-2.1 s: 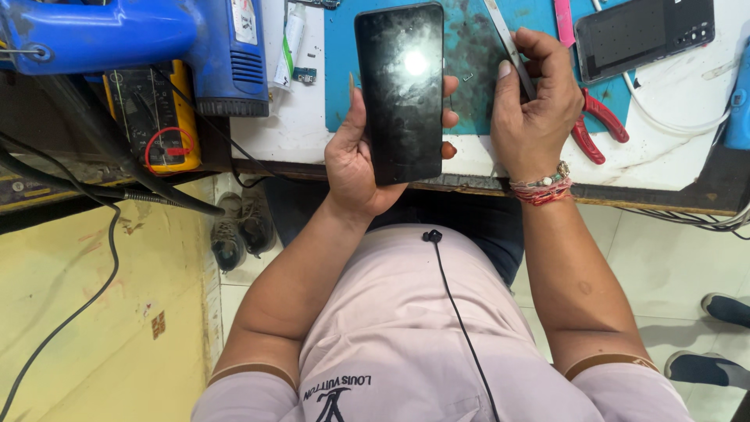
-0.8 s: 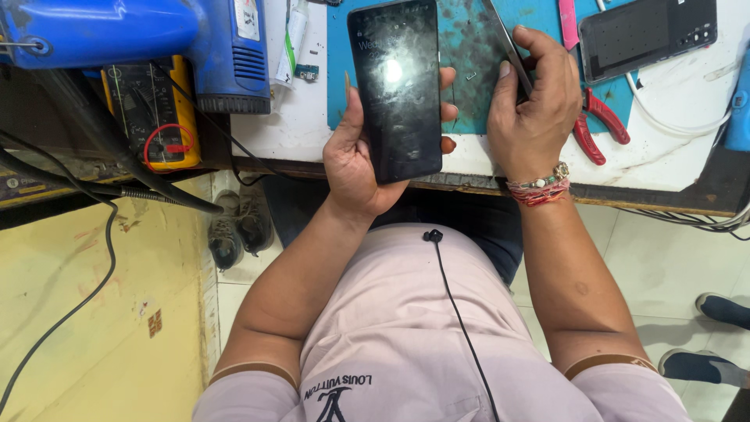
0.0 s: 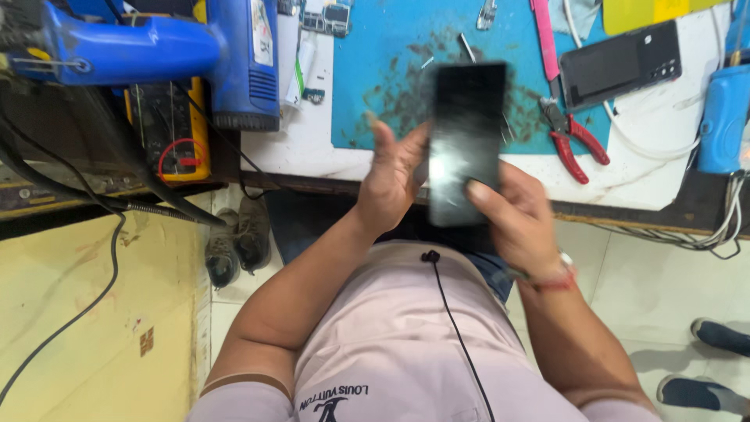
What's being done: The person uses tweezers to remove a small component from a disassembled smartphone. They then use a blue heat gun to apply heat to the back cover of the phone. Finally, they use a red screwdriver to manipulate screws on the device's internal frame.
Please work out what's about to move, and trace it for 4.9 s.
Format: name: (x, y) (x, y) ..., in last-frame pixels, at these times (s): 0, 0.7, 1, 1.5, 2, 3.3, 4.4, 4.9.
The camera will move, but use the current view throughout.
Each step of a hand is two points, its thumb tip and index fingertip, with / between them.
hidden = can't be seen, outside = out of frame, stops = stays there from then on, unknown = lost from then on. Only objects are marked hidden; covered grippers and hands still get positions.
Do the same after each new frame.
black phone back cover: (619, 63) (619, 63) (619, 63) (619, 63) (619, 63) (402, 85) (365, 71) (359, 64)
light blue rotary glue remover tool: (724, 120) (724, 120) (724, 120) (724, 120) (724, 120) (687, 186) (447, 205) (447, 206)
left hand: (377, 120)/(465, 115) (421, 132)/(405, 101) (407, 161)/(390, 131) (442, 177)/(430, 149) (551, 117)/(552, 86) (314, 67)/(442, 51) (268, 80)/(400, 39) (261, 73)/(395, 30)
right hand: (475, 192)/(461, 167) (723, 275)/(735, 265) (695, 230)/(701, 219) (676, 196)/(678, 187) (740, 254)/(735, 246) (719, 176)/(694, 167) (428, 219)/(450, 188) (430, 222)/(452, 188)

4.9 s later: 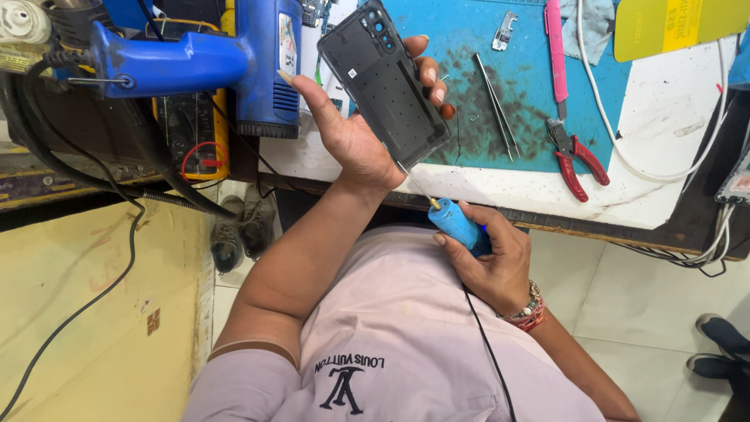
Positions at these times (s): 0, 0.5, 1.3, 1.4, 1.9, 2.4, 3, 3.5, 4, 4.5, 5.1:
black phone back cover: (383, 86) (381, 84) (377, 81) (376, 80) (376, 80) (383, 95) (384, 98) (388, 100) (389, 101) (393, 103) (397, 104)
left hand: (285, 89)/(421, 55) (282, 84)/(417, 48) (276, 90)/(408, 41) (277, 91)/(407, 41) (275, 95)/(402, 38) (286, 75)/(403, 89) (295, 72)/(399, 94) (301, 72)/(402, 93) (304, 73)/(402, 97) (307, 76)/(406, 103) unknown

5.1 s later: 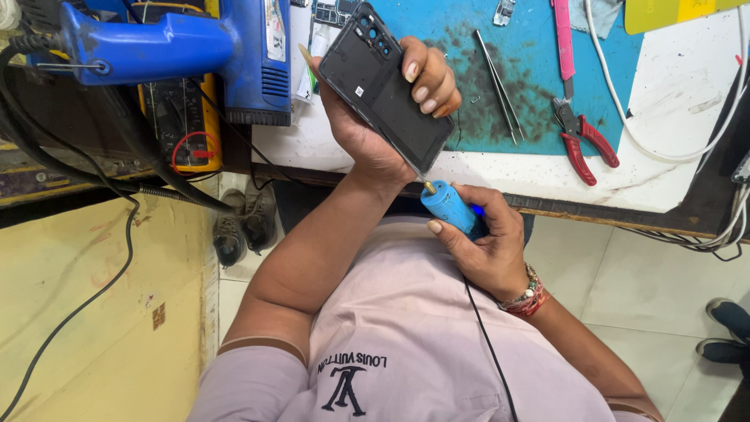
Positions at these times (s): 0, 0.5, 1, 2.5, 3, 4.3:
black phone back cover: (385, 90) (388, 91) (367, 87) (391, 102) (394, 106) (415, 126)
light blue rotary glue remover tool: (454, 210) (454, 210) (455, 214) (452, 210) (451, 210) (462, 192)
right hand: (433, 224)/(456, 192) (434, 223)/(457, 191) (436, 228)/(457, 193) (432, 224)/(457, 189) (432, 225)/(455, 191) (437, 202)/(469, 167)

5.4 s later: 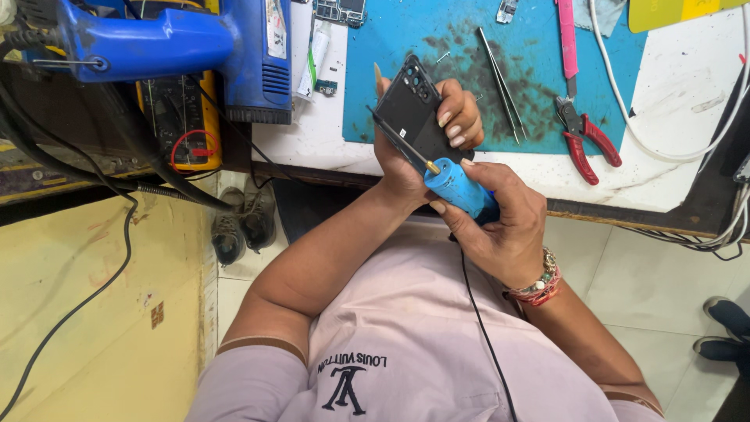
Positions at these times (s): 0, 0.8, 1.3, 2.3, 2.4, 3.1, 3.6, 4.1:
light blue rotary glue remover tool: (462, 193) (464, 197) (465, 198) (462, 194) (463, 193) (472, 183) stops
right hand: (436, 204)/(468, 167) (441, 208)/(471, 171) (441, 210)/(470, 172) (436, 205)/(470, 168) (436, 203)/(469, 168) (446, 189)/(483, 157) stops

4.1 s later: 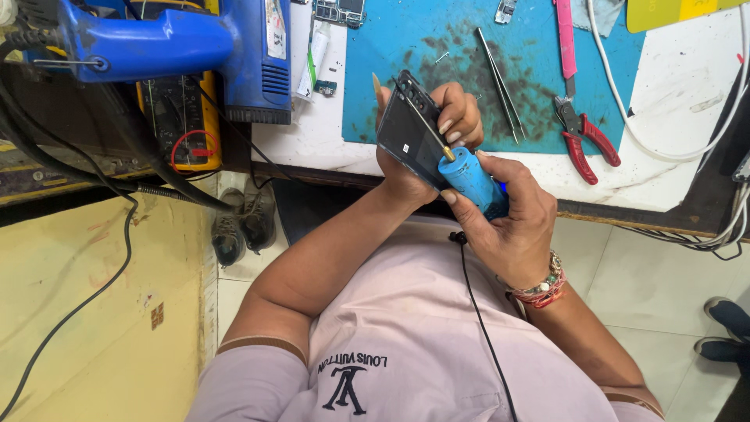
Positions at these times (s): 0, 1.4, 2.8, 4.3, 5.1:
black phone back cover: (417, 134) hidden (418, 129) (550, 152) (579, 142)
light blue rotary glue remover tool: (473, 185) (467, 190) (464, 197) (583, 189) (602, 192)
right hand: (447, 194)/(482, 160) (443, 200)/(476, 165) (441, 209)/(470, 171) (559, 180)/(572, 157) (583, 177)/(598, 159)

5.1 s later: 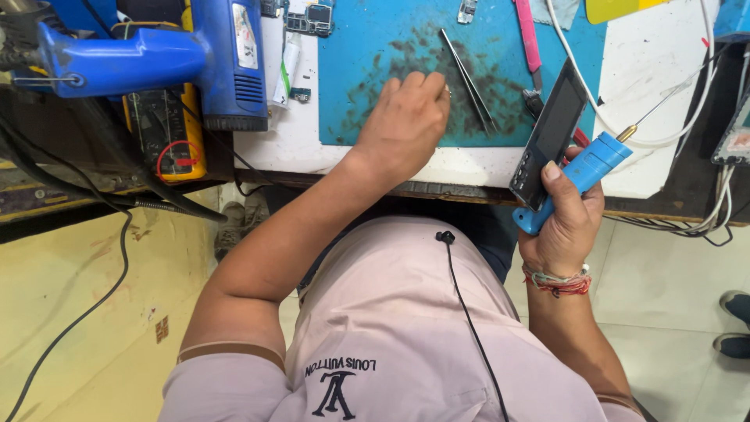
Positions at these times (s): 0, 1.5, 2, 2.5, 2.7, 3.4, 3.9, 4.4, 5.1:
black phone back cover: (548, 135) (524, 146) (522, 150) (502, 150) (460, 160) (398, 137) (396, 140) stops
light blue rotary glue remover tool: (574, 182) (552, 191) (548, 195) (539, 189) (491, 185) (466, 182) (460, 184) (455, 183) (445, 195)
right hand: (554, 168)/(569, 150) (530, 180)/(547, 160) (527, 184)/(543, 163) (502, 189)/(528, 165) (458, 203)/(479, 169) (453, 190)/(475, 155) (442, 187)/(470, 160) (436, 190)/(463, 161) (425, 204)/(453, 168)

